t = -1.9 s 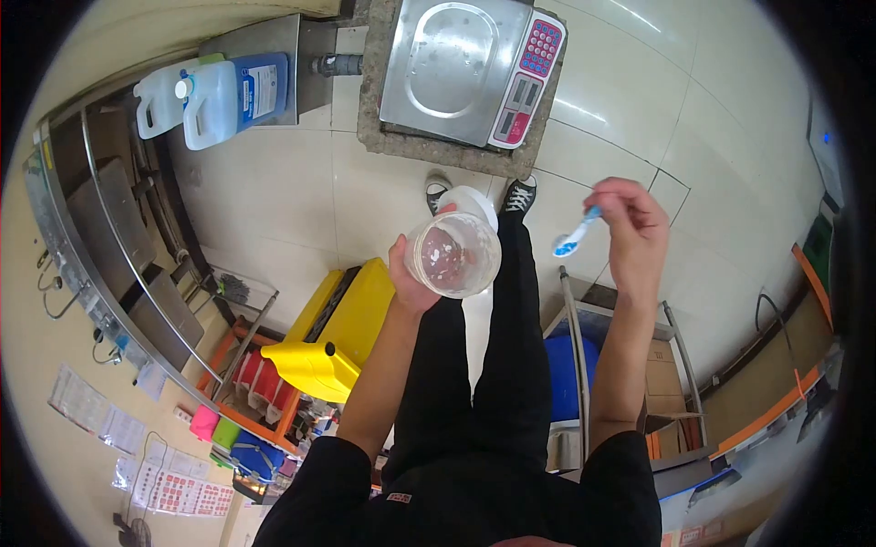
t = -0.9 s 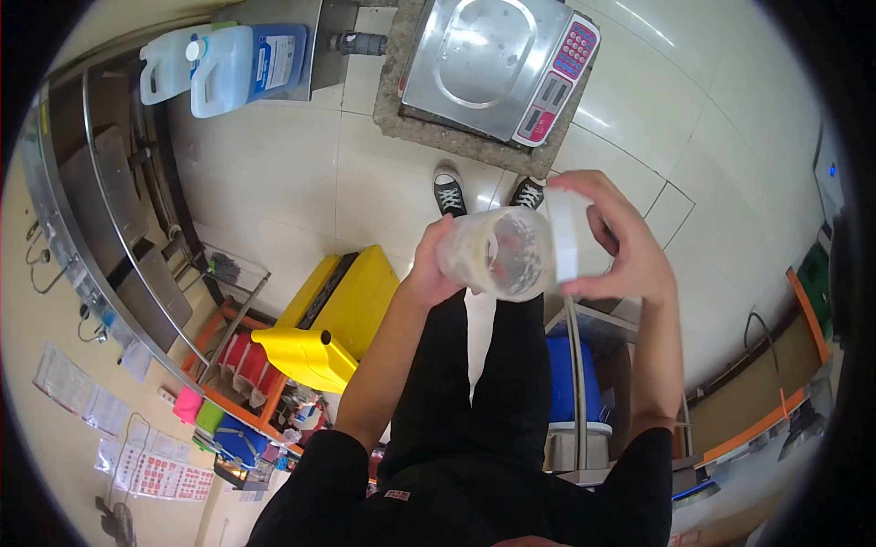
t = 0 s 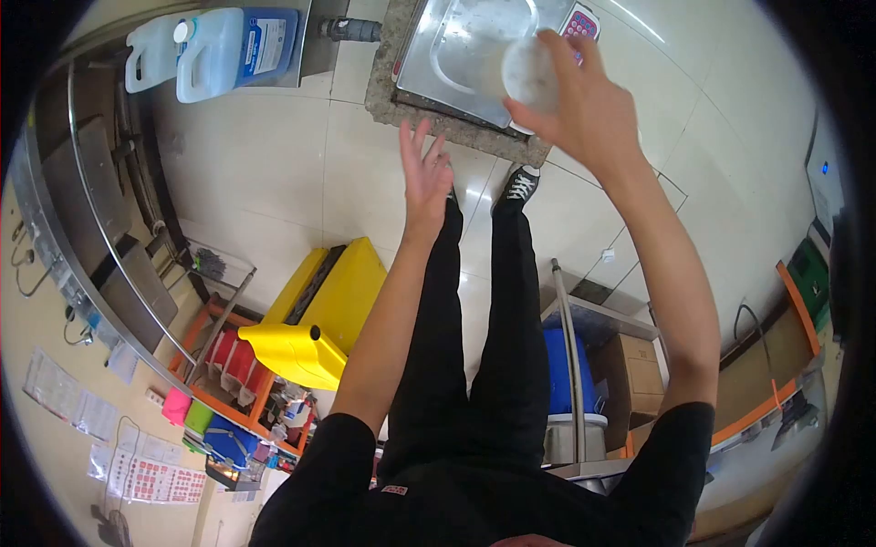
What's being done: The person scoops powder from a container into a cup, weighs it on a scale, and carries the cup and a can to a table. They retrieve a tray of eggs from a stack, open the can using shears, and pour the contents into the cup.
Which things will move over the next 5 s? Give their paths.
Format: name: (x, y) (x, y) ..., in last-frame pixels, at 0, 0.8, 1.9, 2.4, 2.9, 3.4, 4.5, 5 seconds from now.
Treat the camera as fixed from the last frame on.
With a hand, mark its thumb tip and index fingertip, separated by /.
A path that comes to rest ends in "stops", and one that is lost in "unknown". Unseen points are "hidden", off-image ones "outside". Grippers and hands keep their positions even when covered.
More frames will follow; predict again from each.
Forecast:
clear plastic jar: (504, 75) (535, 50) (535, 50) (535, 50) (535, 50) (535, 50) (481, 523) (389, 510)
white jar lid: (534, 79) (530, 59) (530, 59) (530, 59) (530, 59) (530, 59) outside (433, 520)
digital weighing scale: (479, 57) (479, 57) (497, 72) (502, 63) (512, 79) stops
left hand: (448, 167)/(402, 122) (410, 212)/(394, 190) (408, 53)/(399, 57) (411, 83)/(403, 82) (384, 147)/(381, 140) (420, 253)/(416, 246) (470, 526)/(506, 526) (450, 516)/(443, 507)
right hand: (513, 103)/(550, 51) (671, 134)/(703, 122) (559, 95)/(554, 98) (552, 111)/(558, 110) (596, 161)/(601, 157) (587, 192)/(591, 186) (451, 504)/(493, 486) (384, 501)/(385, 499)

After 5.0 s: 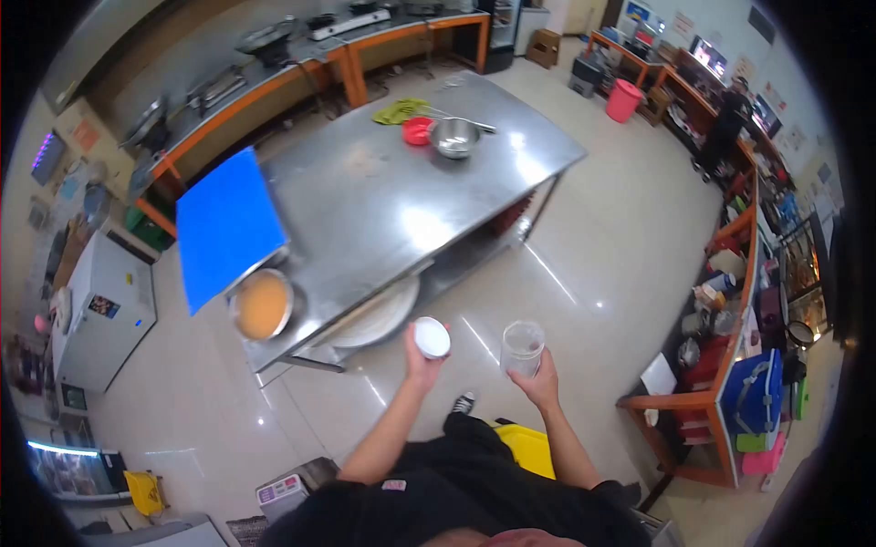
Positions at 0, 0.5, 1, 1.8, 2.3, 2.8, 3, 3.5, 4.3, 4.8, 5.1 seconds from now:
clear plastic jar: (521, 349) (649, 348) (689, 242) (583, 80) (562, 62) (558, 40) (545, 33) (501, 14) (563, 65) (592, 88) (602, 92)
white jar lid: (431, 336) (548, 249) (525, 134) (461, 114) stops
blue and white spoon: hidden hidden hidden hidden (570, 45) (555, 44) (543, 37) (498, 17) (564, 67) (594, 92) (606, 97)
clear plastic measuring jug: hidden (466, 3) (466, 3) (466, 3) (466, 3) (466, 3) (466, 3) (466, 3) outside (477, 26) (489, 32)
left hand: (410, 326)/(432, 319) (532, 237)/(546, 245) (509, 129)/(514, 132) (544, 101)/(522, 99) (569, 77)/(549, 68) (565, 48)/(547, 42) (552, 39)/(534, 36) (505, 19)/(490, 15) (558, 64)/(571, 70) (586, 87)/(600, 96) (600, 92)/(612, 101)
right hand: (511, 375)/(533, 348) (633, 352)/(648, 353) (676, 244)/(689, 247) (590, 99)/(581, 90) (569, 38)/(555, 43) (568, 23)/(559, 23) (563, 19)/(558, 17) (536, 6)/(534, 6) (479, 15)/(476, 18) (483, 23)/(480, 27) (495, 24)/(491, 31)

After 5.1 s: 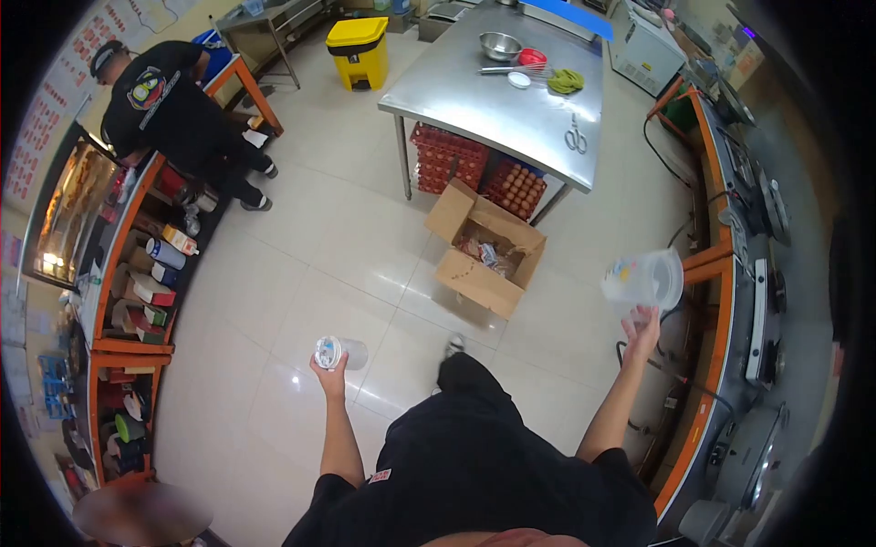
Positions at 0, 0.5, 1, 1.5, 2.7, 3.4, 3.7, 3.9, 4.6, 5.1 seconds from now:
clear plastic jar: (339, 354) (284, 263) (317, 109) (387, 58) (446, 72) stops
blue and white spoon: (328, 353) (274, 269) (313, 112) (387, 59) hidden hidden hidden hidden hidden hidden
clear plastic measuring jug: (643, 280) (510, 77) (455, 45) stops
open cardboard box: (486, 249) (486, 249) (486, 249) (486, 249) (546, 292) (548, 273) (543, 269) (535, 252) stops
left hand: (346, 354)/(315, 352) (289, 266)/(264, 274) (324, 120)/(305, 112) (391, 69)/(381, 56) (414, 109)/(409, 100) (409, 112)/(406, 100) (390, 150)/(391, 145) (444, 186)/(448, 185) (514, 159)/(514, 150) (519, 166)/(519, 161)
right hand: (656, 309)/(646, 305) (525, 79)/(522, 90) (459, 37)/(460, 49) (468, 129)/(477, 135) (504, 297)/(491, 319) (518, 306)/(528, 335) (519, 319)/(526, 338) (498, 268)/(503, 269) (507, 201)/(507, 205) (507, 197)/(509, 202)

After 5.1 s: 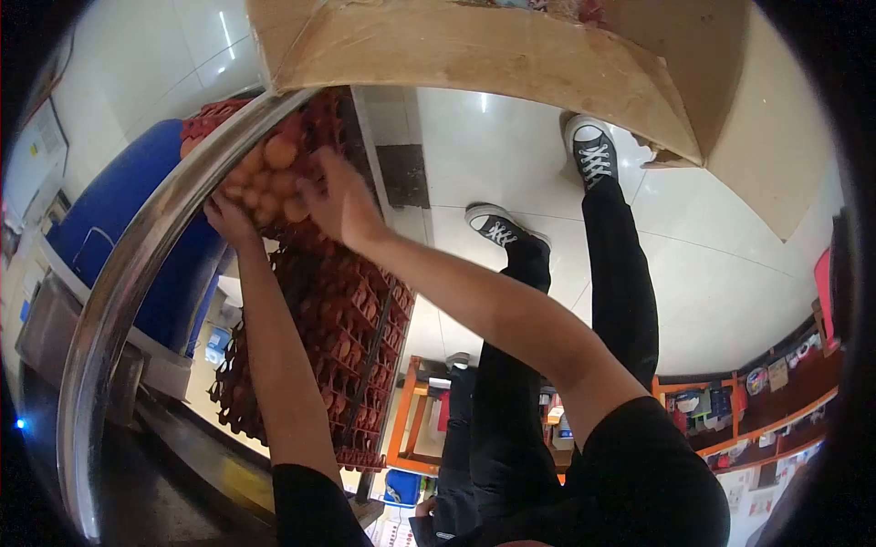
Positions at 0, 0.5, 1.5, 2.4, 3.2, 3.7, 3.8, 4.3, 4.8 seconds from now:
red tray of eggs: (274, 178) (268, 178) (256, 248) (355, 424) (299, 369) (261, 262) (253, 233) (266, 199) (265, 193)
left hand: (213, 187)/(208, 185) (201, 181)/(201, 179) (190, 229)/(210, 218) (308, 248)/(337, 240) (248, 233)/(281, 226) (196, 218)/(228, 214) (189, 211)/(216, 203) (189, 186)/(212, 179) (186, 190)/(222, 179)
right hand: (307, 179)/(315, 161) (306, 184)/(319, 145) (308, 237)/(310, 201) (582, 293)/(582, 225) (492, 229)/(480, 199) (355, 191)/(355, 168) (325, 191)/(324, 171) (313, 160)/(332, 123) (298, 170)/(341, 126)

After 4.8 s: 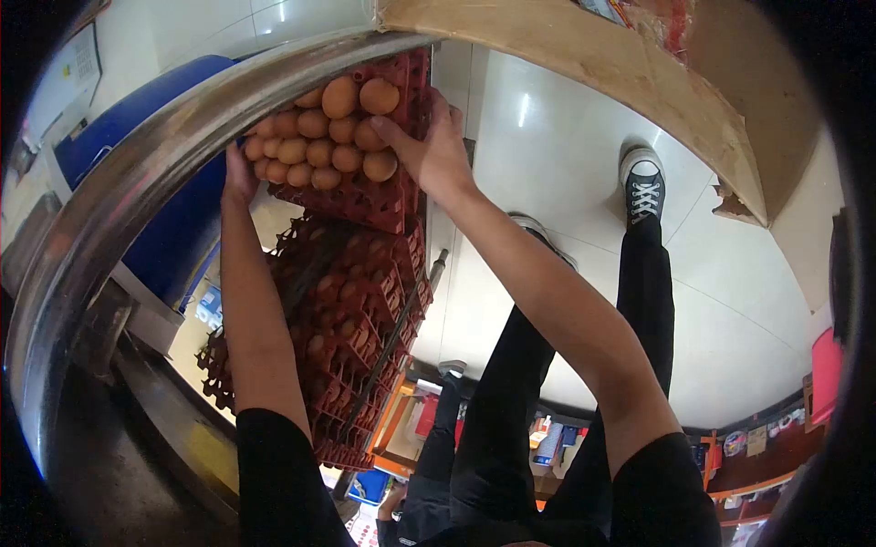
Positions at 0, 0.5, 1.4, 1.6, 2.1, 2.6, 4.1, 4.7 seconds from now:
red tray of eggs: (328, 139) (341, 147) (481, 205) (526, 243) hidden hidden (162, 544) (162, 544)
left hand: (226, 123)/(266, 124) (240, 126)/(279, 126) (310, 151)/(376, 148) (331, 173)/(396, 166) unknown
right hand: (376, 122)/(427, 92) (396, 123)/(425, 101) (601, 283)/(621, 234) (664, 348)/(674, 301) unknown

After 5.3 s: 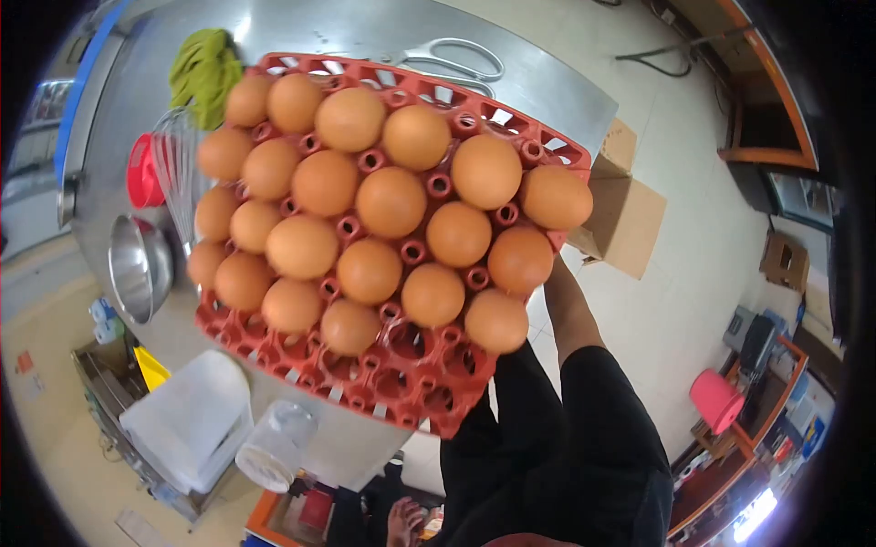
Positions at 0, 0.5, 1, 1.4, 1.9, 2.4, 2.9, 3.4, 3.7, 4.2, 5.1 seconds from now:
clear plastic jar: (276, 446) (276, 446) (276, 446) (276, 446) (276, 446) (276, 446) (276, 446) (259, 447) (264, 443) (277, 491) outside
blue and white spoon: hidden hidden hidden hidden hidden hidden (294, 379) (301, 376) (306, 370) (327, 412) (264, 466)
open cardboard box: (616, 202) (593, 198) (581, 200) (574, 207) (547, 199) (558, 210) stops
left hand: (405, 502)/(410, 497) (371, 477)/(378, 477) (385, 461)/(382, 460) (532, 264)/(513, 241) (485, 235)/(475, 218) (487, 339)/(485, 328) (348, 489)/(347, 483) (293, 467)/(249, 454) (291, 457)/(247, 449) (307, 501)/(251, 492) outside
right hand: (533, 229)/(533, 217) (590, 271)/(600, 258) (589, 283)/(604, 272) (598, 286)/(608, 270) (566, 265)/(577, 253) (607, 282)/(609, 274) (693, 209)/(677, 158) (438, 99)/(447, 57) (56, 232)/(55, 204) (390, 50)/(353, 19) outside

